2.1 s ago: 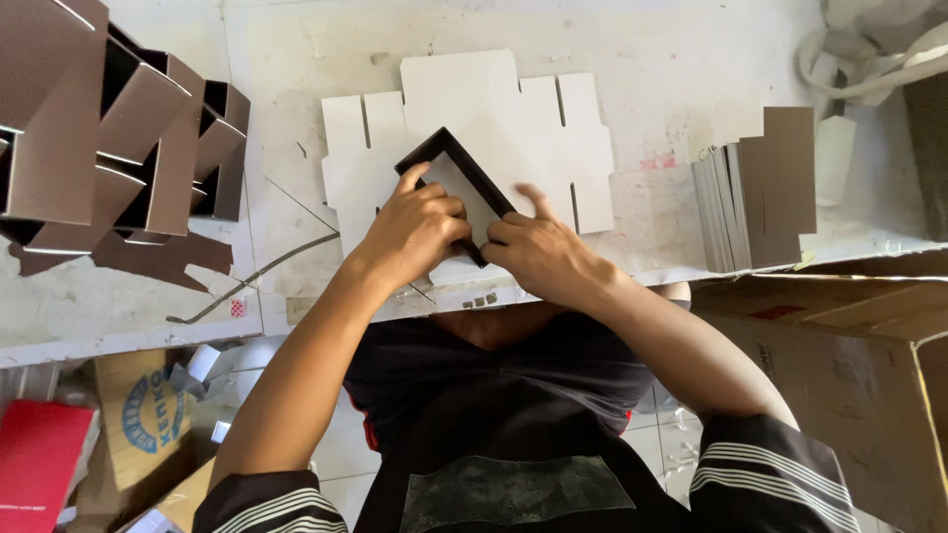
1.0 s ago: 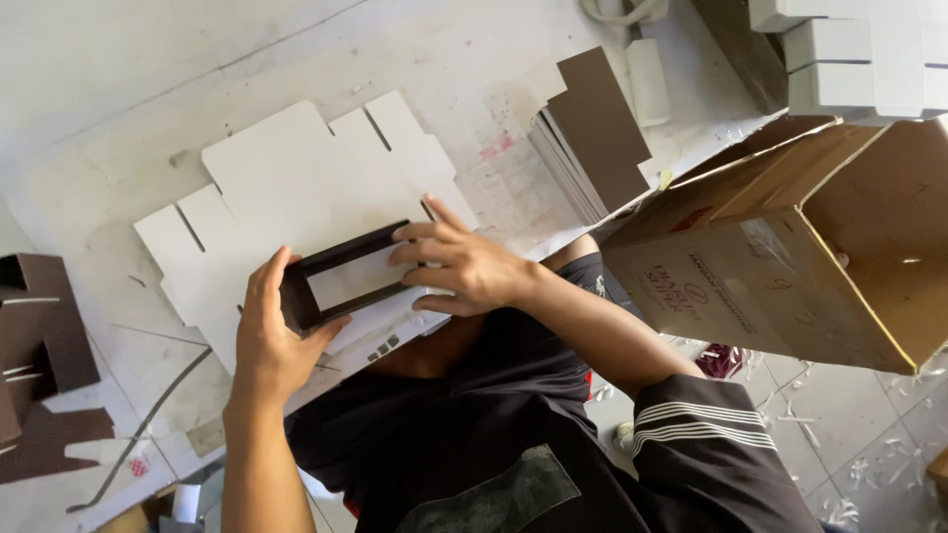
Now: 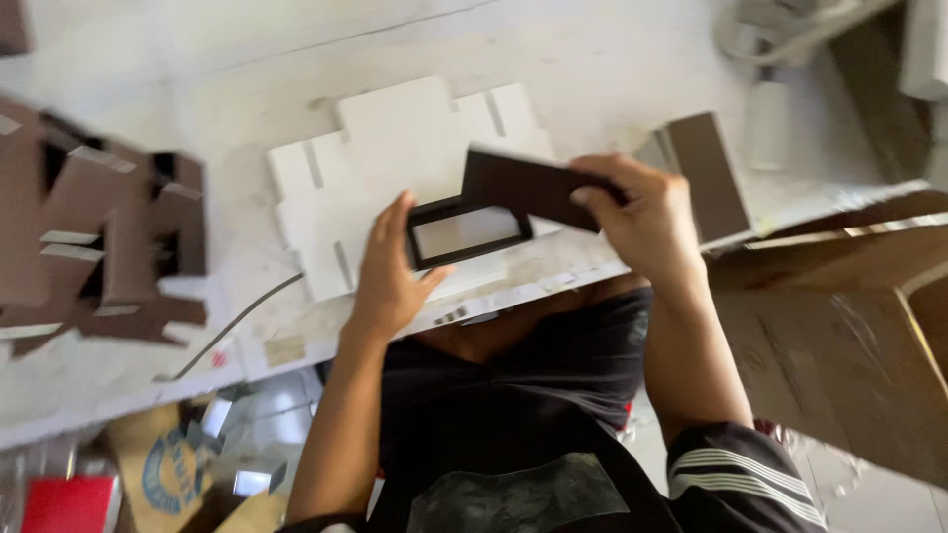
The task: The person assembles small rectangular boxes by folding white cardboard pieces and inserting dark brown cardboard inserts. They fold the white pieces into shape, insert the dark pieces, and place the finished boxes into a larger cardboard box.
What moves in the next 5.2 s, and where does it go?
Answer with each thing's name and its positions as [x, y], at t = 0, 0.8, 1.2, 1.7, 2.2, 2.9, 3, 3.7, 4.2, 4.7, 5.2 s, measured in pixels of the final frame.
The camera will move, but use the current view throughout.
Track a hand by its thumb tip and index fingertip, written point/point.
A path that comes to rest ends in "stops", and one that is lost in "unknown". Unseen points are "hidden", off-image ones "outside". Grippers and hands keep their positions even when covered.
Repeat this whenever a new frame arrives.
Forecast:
dark brown open box: [467, 231] [451, 225] [440, 226] [121, 39] outside hidden hidden hidden hidden hidden hidden
dark brown cardboard insert: [541, 188] [457, 230] [449, 225] [201, 21] hidden hidden hidden hidden hidden hidden hidden
left hand: [451, 272]/[407, 193] [438, 275]/[411, 240] [419, 275]/[402, 234] [306, 289]/[272, 238] [327, 288]/[297, 251] [364, 276]/[339, 248] [370, 275]/[347, 248] [418, 312]/[395, 259] [418, 306]/[404, 260] [428, 293]/[422, 243] [413, 246]/[416, 232]
right hand: [572, 197]/[570, 168] [479, 236]/[504, 215] [511, 252]/[484, 219] [267, 160]/[254, 127] outside [309, 256]/[281, 228] [394, 246]/[377, 217] [493, 285]/[466, 235] [492, 283]/[466, 235] [483, 276]/[460, 228] [487, 219]/[464, 183]

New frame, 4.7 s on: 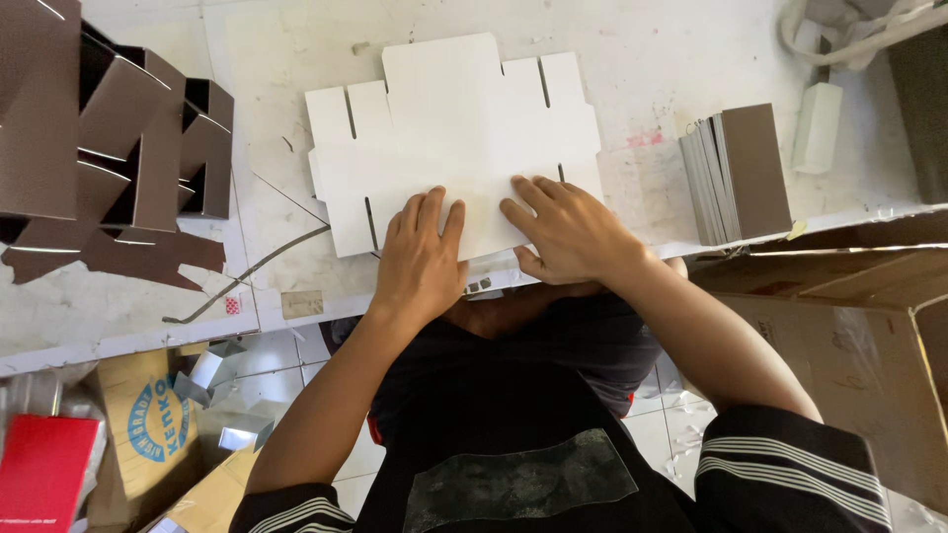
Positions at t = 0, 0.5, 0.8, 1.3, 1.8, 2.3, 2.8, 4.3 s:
white die-cut box blank with brown back: [453, 157] [453, 141] [450, 131] [454, 149] [456, 142] [452, 115] [450, 114] [451, 124]
left hand: [458, 261]/[458, 209] [453, 211]/[454, 198] [450, 167]/[446, 155] [459, 241]/[467, 195] [470, 207]/[476, 198] [460, 183]/[471, 169] [468, 213]/[482, 168] [466, 199]/[479, 201]
right hand: [518, 250]/[499, 199] [526, 192]/[508, 152] [519, 171]/[527, 123] [517, 349]/[523, 348] [523, 368]/[520, 369] [517, 365]/[520, 374] [517, 364]/[519, 354] [511, 212]/[504, 164]

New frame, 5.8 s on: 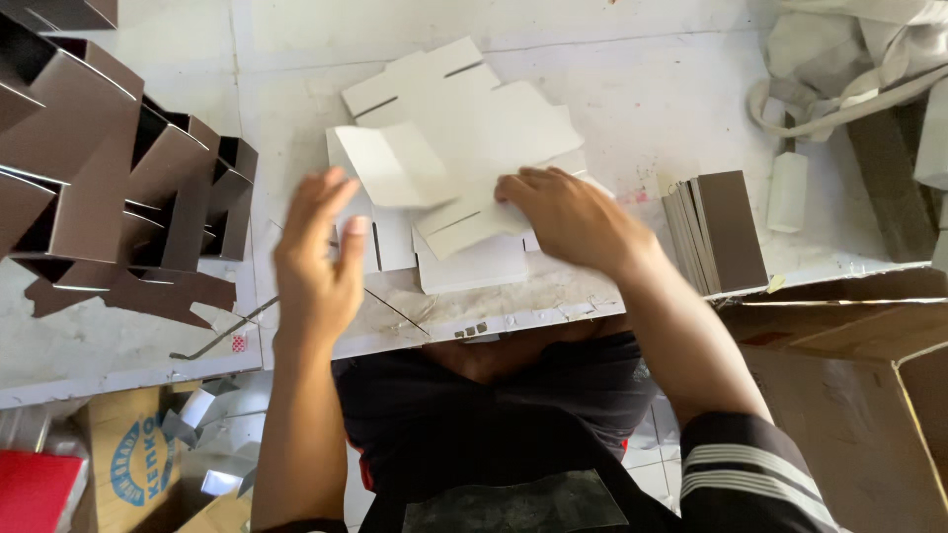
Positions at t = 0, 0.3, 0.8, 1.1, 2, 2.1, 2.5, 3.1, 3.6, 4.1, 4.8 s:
white die-cut box blank with brown back: [467, 148] [471, 160] [470, 161] [471, 156] [478, 170] [484, 176] [474, 180] [461, 181] [457, 179] [453, 164] [455, 177]
left hand: [354, 219]/[355, 183] [473, 305]/[467, 232] [453, 241]/[465, 225] [468, 253]/[482, 248] [356, 211]/[393, 207] [338, 204]/[369, 189] [445, 267]/[475, 229] [439, 281]/[458, 237] [433, 280]/[454, 233] [431, 204]/[416, 169] [437, 261]/[447, 248]
right hand: [539, 204]/[508, 201] [493, 257]/[479, 244] [501, 240]/[498, 226] [526, 253]/[529, 244] [564, 216]/[532, 202] [546, 228]/[516, 216] [521, 242]/[485, 231] [531, 252]/[503, 223] [525, 268]/[494, 224] [512, 198]/[511, 170] [511, 244]/[499, 237]

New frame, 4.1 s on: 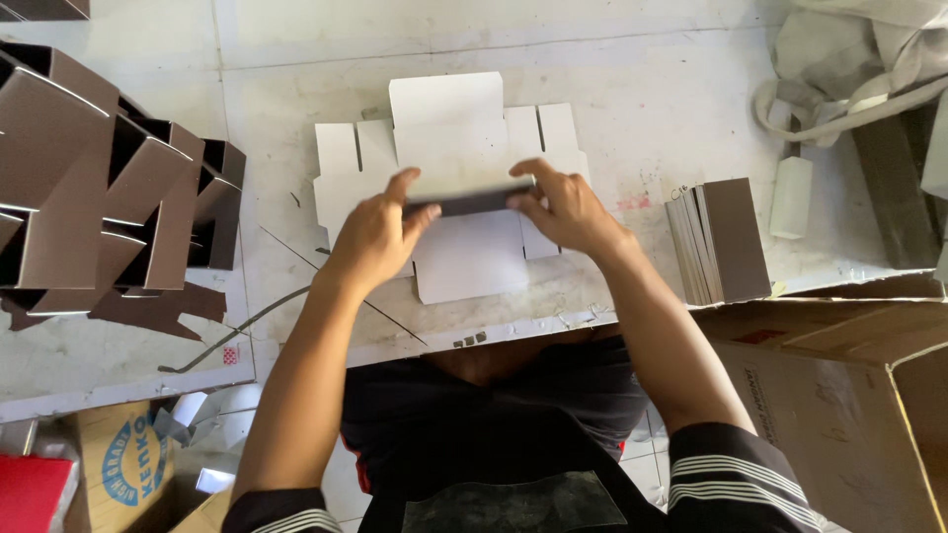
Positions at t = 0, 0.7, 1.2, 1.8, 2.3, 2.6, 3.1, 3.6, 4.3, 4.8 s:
white die-cut box blank with brown back: [453, 170] [455, 183] [454, 176] [459, 190] [455, 195] [464, 195] stops
left hand: [430, 213]/[415, 176] [436, 270]/[447, 257] [453, 256]/[463, 225] [463, 274]/[482, 260] [455, 277]/[480, 260] [461, 293]/[483, 271] [459, 279]/[484, 272] [458, 281]/[482, 267] [481, 308]/[483, 268] [482, 306]/[484, 263]
right hand: [514, 204]/[513, 176] [513, 252]/[500, 245] [507, 241]/[502, 216] [580, 188]/[588, 163] [557, 166]/[564, 159] [568, 176]/[586, 163] [575, 175]/[583, 154] [588, 182]/[599, 150] [531, 157]/[564, 104] [487, 276]/[480, 224]

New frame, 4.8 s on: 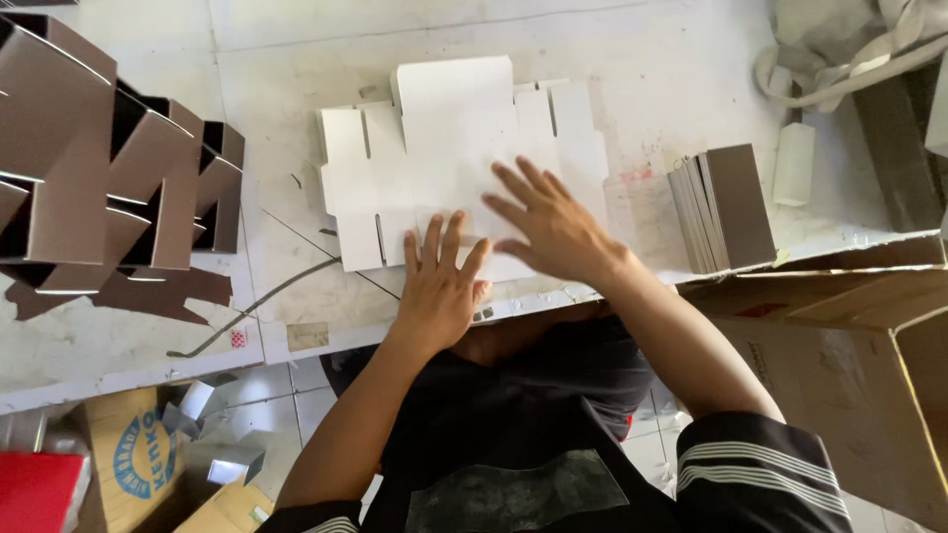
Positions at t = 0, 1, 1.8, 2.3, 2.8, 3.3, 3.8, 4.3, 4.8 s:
white die-cut box blank with brown back: [462, 175] [465, 176] [463, 174] [459, 172] [460, 168] [461, 161] [457, 160] [465, 100] [465, 138]
left hand: [485, 283]/[485, 240] [422, 262]/[362, 194] [443, 226]/[421, 178] [470, 260]/[457, 230] [461, 250]/[459, 214] [450, 197]/[456, 197] [444, 197]/[456, 182] [370, 126]/[418, 120] [419, 203]/[418, 177]
right hand: [489, 252]/[480, 200] [524, 205]/[522, 209] [501, 204]/[506, 180] [483, 230]/[505, 155] [497, 230]/[493, 203] [512, 194]/[500, 191] [527, 174]/[542, 139] [594, 194]/[569, 201] [496, 227]/[511, 197]

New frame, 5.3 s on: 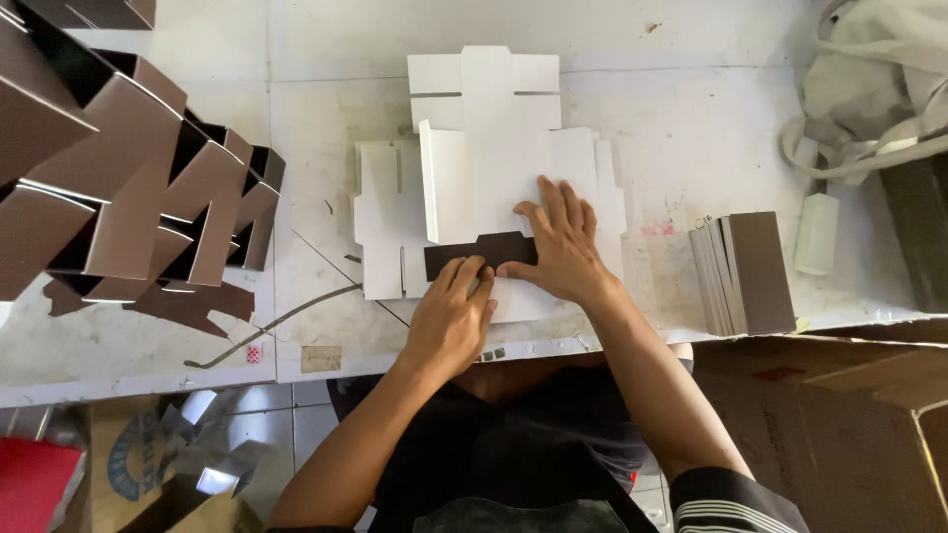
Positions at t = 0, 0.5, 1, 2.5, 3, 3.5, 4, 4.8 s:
white die-cut box blank with brown back: [498, 178] [498, 168] [492, 173] [505, 157] [502, 178] [498, 175] [519, 152] [507, 215]
left hand: [492, 301]/[491, 276] [495, 271]/[493, 254] [491, 250]/[500, 209] [440, 268]/[375, 234] [460, 261]/[374, 201] [501, 291]/[484, 219] [463, 229]/[461, 219] [450, 228]/[442, 191]
right hand: [495, 273]/[519, 213] [514, 274]/[504, 244] [523, 225]/[520, 228] [569, 248]/[569, 241] [486, 287]/[484, 255] [492, 299]/[490, 274] [620, 240]/[617, 225] [534, 301]/[535, 278]

